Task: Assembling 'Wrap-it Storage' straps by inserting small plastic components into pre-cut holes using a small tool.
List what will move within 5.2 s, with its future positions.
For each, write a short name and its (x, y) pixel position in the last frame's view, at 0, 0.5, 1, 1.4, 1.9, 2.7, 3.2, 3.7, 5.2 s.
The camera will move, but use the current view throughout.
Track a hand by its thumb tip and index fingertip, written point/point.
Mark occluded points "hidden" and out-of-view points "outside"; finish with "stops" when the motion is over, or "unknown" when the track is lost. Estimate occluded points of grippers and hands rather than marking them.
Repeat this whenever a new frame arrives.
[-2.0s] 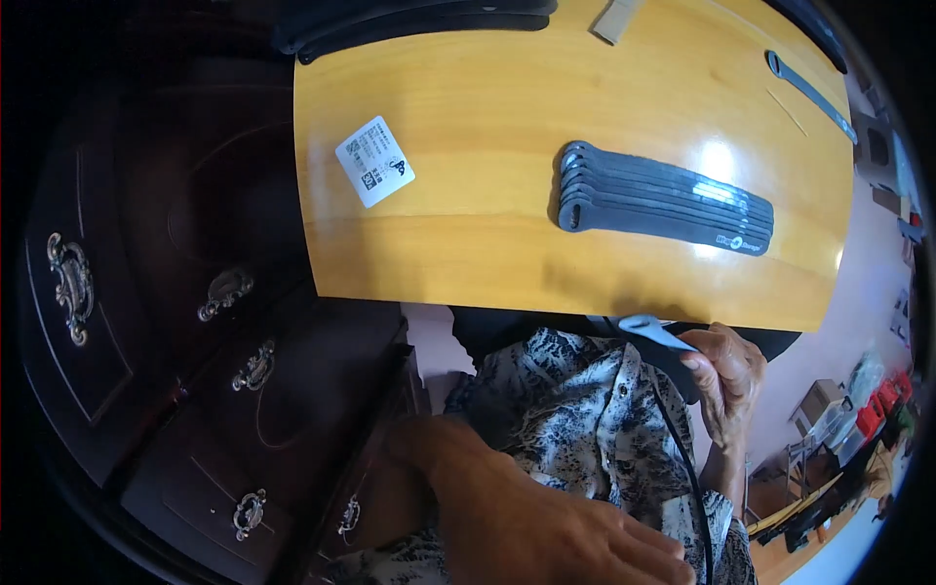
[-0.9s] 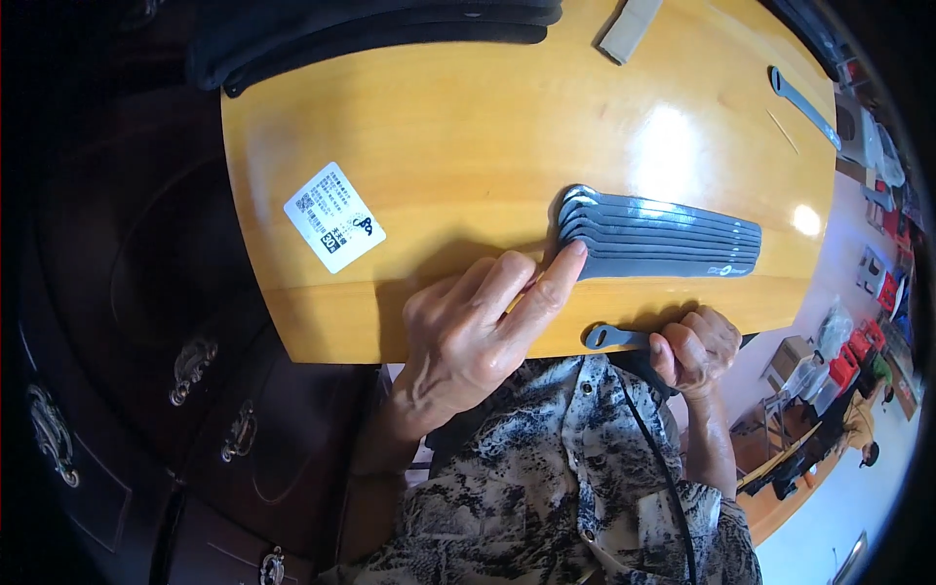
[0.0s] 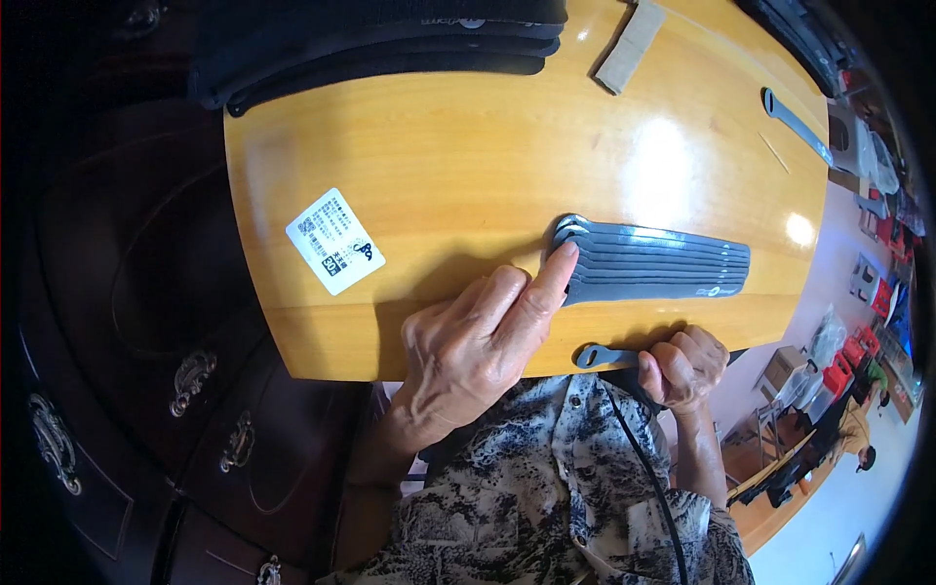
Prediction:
dark gray hook-and-loop strap: (635, 357) (633, 356) (623, 373) (619, 337) (621, 312) (623, 296) (626, 295) (617, 296) (620, 287)
left hand: (540, 301)/(569, 251) (550, 296)/(568, 238) (571, 385)/(577, 353) (540, 355)/(537, 340) (519, 323)/(525, 304) (532, 300)/(509, 284) (536, 300)/(514, 286) (517, 299)/(496, 296) (587, 353)/(616, 285)

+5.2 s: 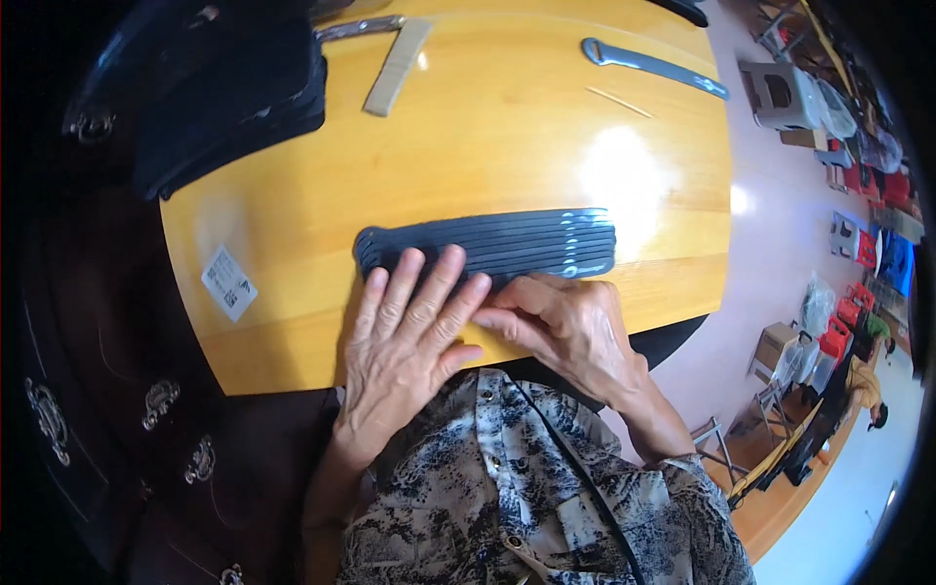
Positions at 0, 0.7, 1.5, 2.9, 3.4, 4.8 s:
dark gray hook-and-loop strap: (661, 67) (659, 70) (498, 372) (480, 303) (493, 300) (472, 277)
left hand: (475, 352)/(478, 279) (484, 360)/(487, 284) (467, 391)/(457, 374) (387, 319)/(369, 319) (389, 317)/(370, 315) (370, 315)/(366, 310)
right hand: (496, 317)/(520, 313) (671, 81)/(678, 77) (541, 368)/(546, 357) (619, 290)/(622, 291) (617, 283)/(623, 287) (610, 284)/(626, 292)

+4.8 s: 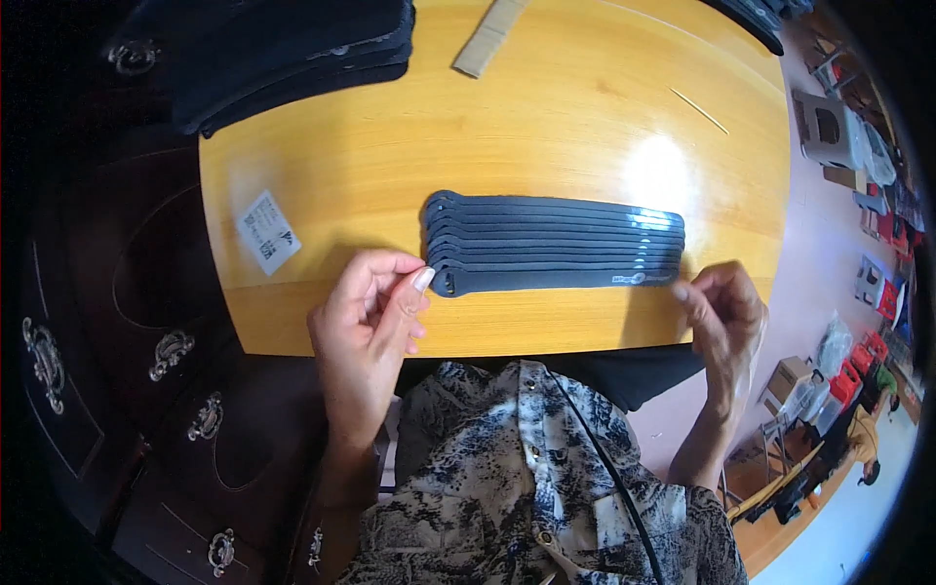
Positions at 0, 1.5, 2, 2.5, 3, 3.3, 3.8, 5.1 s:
small brown cardboard strip: (490, 34) (426, 142) (429, 216) (415, 209) (471, 47) stops
left hand: (428, 282)/(424, 275) (406, 209)/(446, 167) (425, 259)/(436, 236) (420, 263)/(427, 250) (503, 177)/(519, 113) (525, 238)/(524, 158) (525, 282)/(525, 205) (595, 219)/(611, 156)
right hand: (671, 285)/(684, 295) (543, 260)/(551, 183) (567, 258)/(570, 186) (558, 266)/(566, 190) (559, 271)/(574, 194) (543, 261)/(552, 176) (565, 257)/(579, 179) (612, 235)/(631, 169)

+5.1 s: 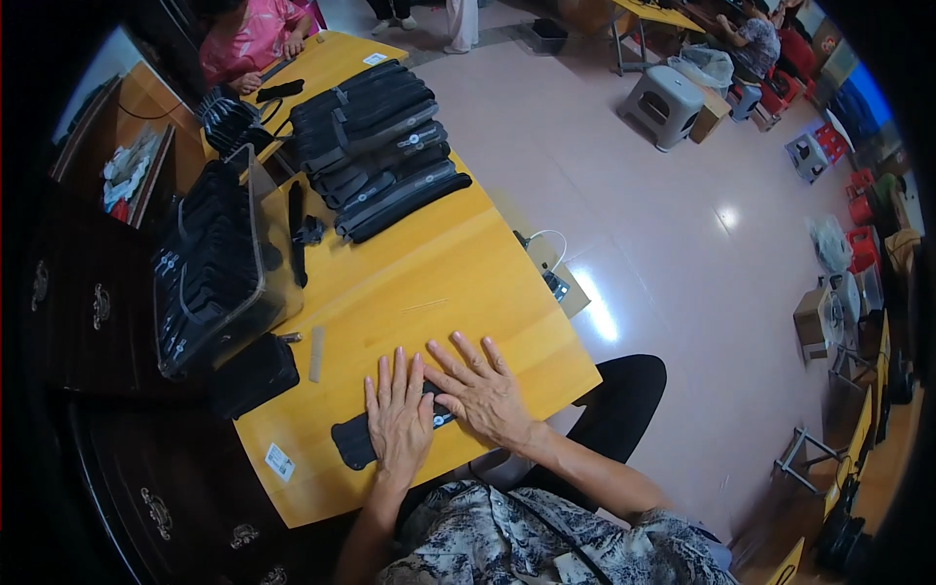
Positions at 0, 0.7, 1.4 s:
left hand: (432, 399)/(416, 361) (405, 430)/(380, 392) (393, 447)/(364, 410)
right hand: (439, 404)/(425, 363) (407, 426)/(385, 387) (441, 423)/(418, 385)

